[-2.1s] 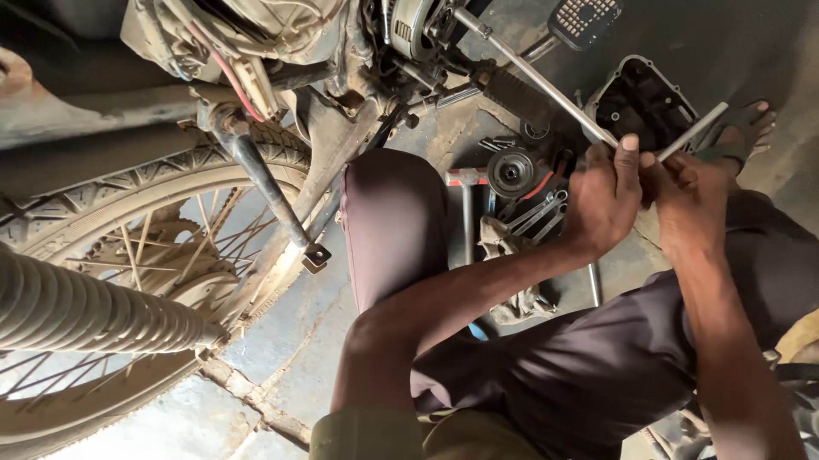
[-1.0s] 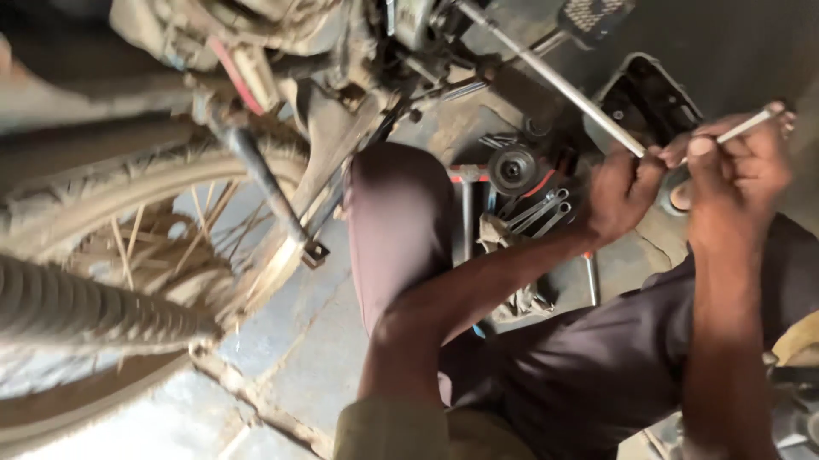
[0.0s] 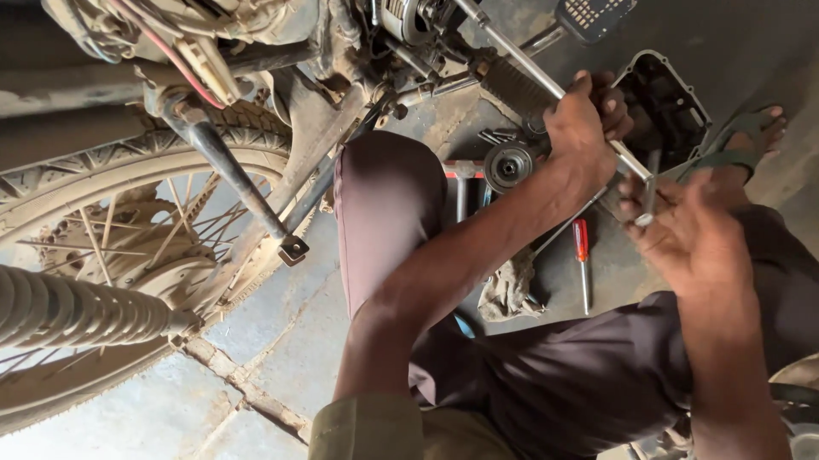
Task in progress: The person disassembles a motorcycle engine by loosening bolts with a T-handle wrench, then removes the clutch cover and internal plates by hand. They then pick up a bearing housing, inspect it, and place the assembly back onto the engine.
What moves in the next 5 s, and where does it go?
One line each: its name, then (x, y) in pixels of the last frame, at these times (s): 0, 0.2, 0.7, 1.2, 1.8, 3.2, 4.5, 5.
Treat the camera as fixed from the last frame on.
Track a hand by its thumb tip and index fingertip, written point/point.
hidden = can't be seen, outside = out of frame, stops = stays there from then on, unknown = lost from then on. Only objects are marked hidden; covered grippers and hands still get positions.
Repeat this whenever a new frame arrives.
steel T-handle socket wrench: (582, 115) (590, 118) (571, 99) (593, 113) (598, 113) (584, 120) (602, 126) (588, 113)
left hand: (583, 72)/(608, 80) (588, 76)/(612, 86) (560, 47)/(583, 60) (576, 64)/(594, 74) (581, 61)/(600, 75) (570, 66)/(592, 93) (558, 63)/(592, 79) (550, 68)/(587, 83)
right hand: (697, 187)/(643, 185) (646, 187)/(650, 174) (603, 189)/(593, 169) (649, 174)/(651, 162) (658, 176)/(660, 166) (629, 203)/(614, 185) (637, 164)/(636, 149) (626, 174)/(624, 151)

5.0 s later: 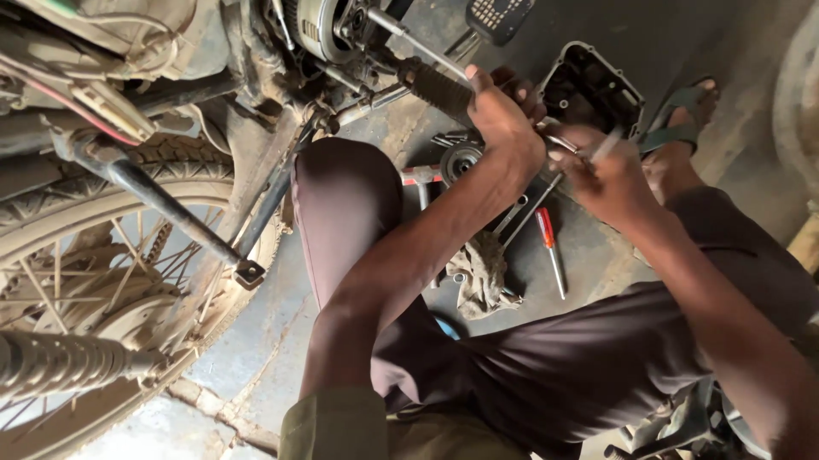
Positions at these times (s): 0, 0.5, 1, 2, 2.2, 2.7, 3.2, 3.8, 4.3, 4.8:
left hand: (470, 68)/(508, 76) (468, 65)/(512, 77) (456, 60)/(505, 69) (454, 53)/(506, 60) (456, 49)/(506, 56) (450, 54)/(502, 61) (455, 63)/(500, 68) (517, 75)/(524, 79) (506, 75)/(513, 93) (498, 69)/(507, 80)
right hand: (562, 157)/(554, 136) (626, 145)/(598, 148) (579, 152)/(576, 153) (579, 153)/(613, 129) (643, 130)/(631, 155) (573, 147)/(569, 136) (605, 162)/(585, 169) (600, 161)/(617, 122) (534, 223)/(509, 215) (596, 199)/(590, 188)

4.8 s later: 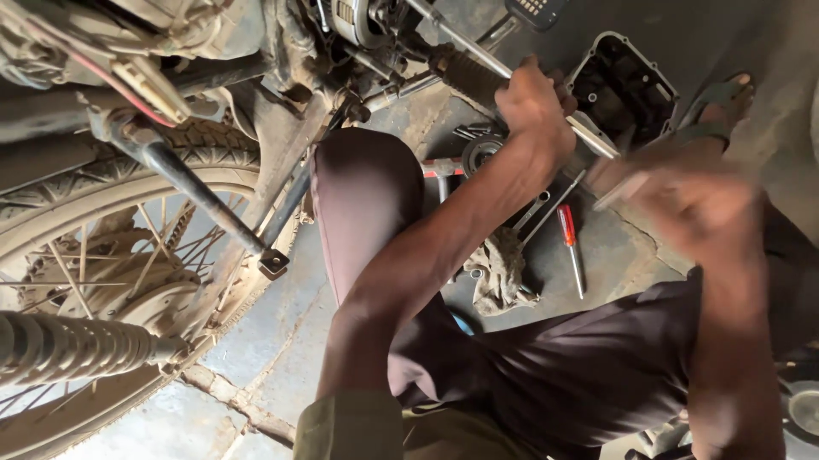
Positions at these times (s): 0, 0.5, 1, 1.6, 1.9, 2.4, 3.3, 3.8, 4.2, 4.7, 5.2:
steel T-handle socket wrench: (550, 105) (545, 98) (545, 89) (541, 86) (541, 88) (551, 78) (547, 82) (548, 84) (574, 96) (560, 74) (574, 71)
left hand: (529, 55)/(537, 67) (514, 45)/(524, 50) (511, 28)/(516, 41) (511, 24)/(519, 33) (515, 25)/(521, 36) outside/(532, 15) (512, 15)/(524, 25) (525, 40)/(535, 41) (556, 51)/(565, 45) (529, 21)/(537, 13) (538, 14)/(544, 4)
right hand: (632, 190)/(629, 177) (650, 164)/(644, 155) (619, 195)/(611, 171) (645, 137)/(640, 104) (646, 140)/(653, 102) (608, 182)/(614, 165) (649, 151)/(649, 94) (694, 133)/(717, 114) (642, 184)/(649, 118) (636, 135)/(623, 98) (650, 116)/(641, 102)

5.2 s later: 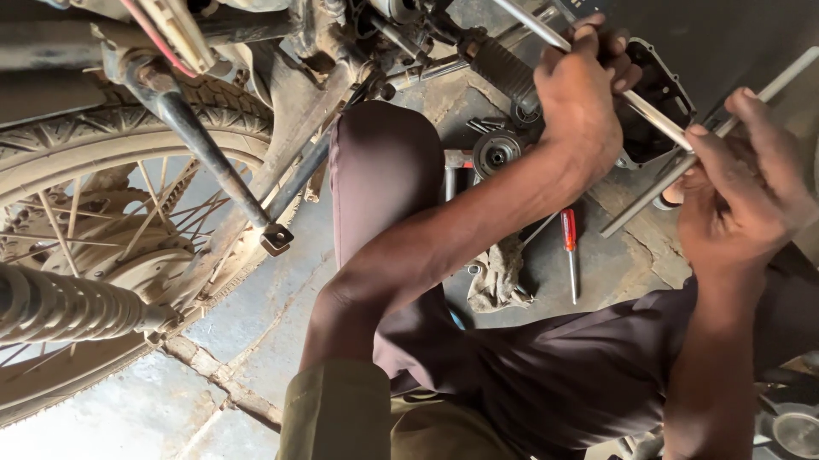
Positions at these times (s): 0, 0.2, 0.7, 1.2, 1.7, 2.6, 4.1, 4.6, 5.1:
steel T-handle socket wrench: (621, 89) (617, 91) (597, 105) (615, 108) (621, 100) (615, 103) (597, 88) (601, 84) (606, 79)
left hand: (591, 28)/(598, 18) (587, 32)/(594, 22) (574, 37)/(583, 28) (592, 44)/(599, 33) (593, 35)/(601, 28) (594, 41)/(606, 32) (589, 19)/(596, 36) (598, 13)/(602, 26) (590, 12)/(601, 30)
right hand: (694, 145)/(690, 130) (686, 142)/(691, 122) (633, 175)/(609, 174) (660, 167)/(641, 154) (665, 150)/(661, 134) (677, 149)/(656, 142) (722, 184)/(726, 161) (706, 151)/(746, 92) unknown

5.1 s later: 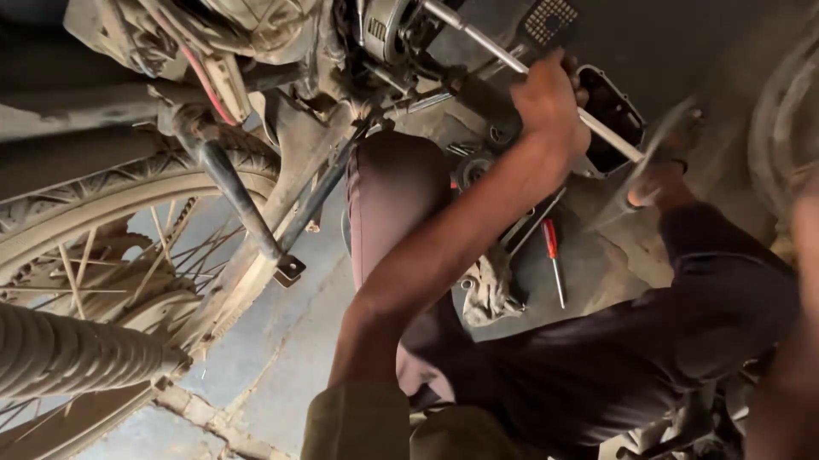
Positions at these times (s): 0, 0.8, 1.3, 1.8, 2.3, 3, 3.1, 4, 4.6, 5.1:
steel T-handle socket wrench: (573, 107) (561, 127) (562, 142) (568, 137) (556, 137) (551, 133) (552, 132) (546, 137) (544, 152) (554, 164)
left hand: (557, 53)/(567, 67) (542, 82)/(564, 95) (526, 96)/(558, 117) (524, 92)/(557, 106) (531, 89)/(550, 103) (541, 90)/(550, 102) (542, 91)/(552, 106) (545, 102)/(555, 114) (559, 141)/(572, 145) (567, 153)/(575, 156)

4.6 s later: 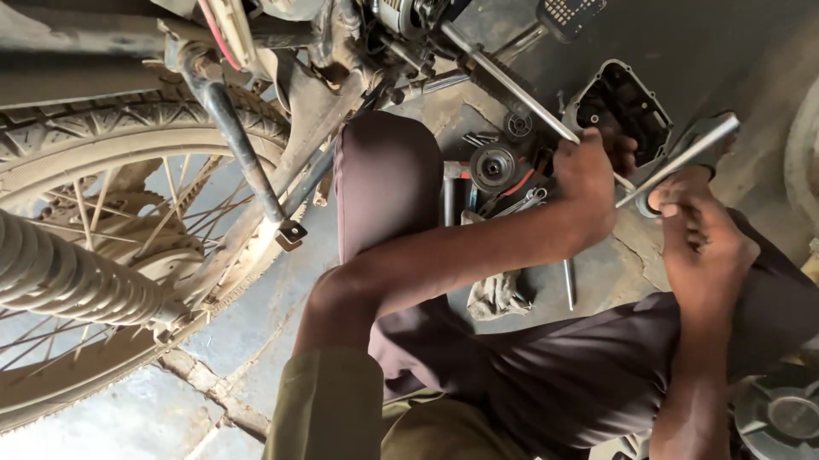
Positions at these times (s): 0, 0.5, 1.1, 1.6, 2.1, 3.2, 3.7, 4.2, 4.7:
steel T-handle socket wrench: (576, 138) (585, 152) (582, 132) (584, 135) (577, 134) (578, 135) (578, 134) (590, 126) (591, 130)
left hand: (593, 128)/(607, 133) (600, 141)/(609, 145) (602, 124)/(612, 129) (602, 125)/(615, 132) (602, 112)/(610, 129) (613, 144)/(603, 133) (612, 143)/(602, 134) (623, 128)/(612, 123) (622, 133)/(614, 121)
right hand: (670, 206)/(677, 197) (637, 200)/(648, 169) (648, 177)/(665, 148) (649, 178)/(663, 151) (638, 213)/(634, 196) (649, 201)/(633, 183) (654, 198)/(630, 198) (669, 190)/(655, 174) (657, 193)/(658, 166)

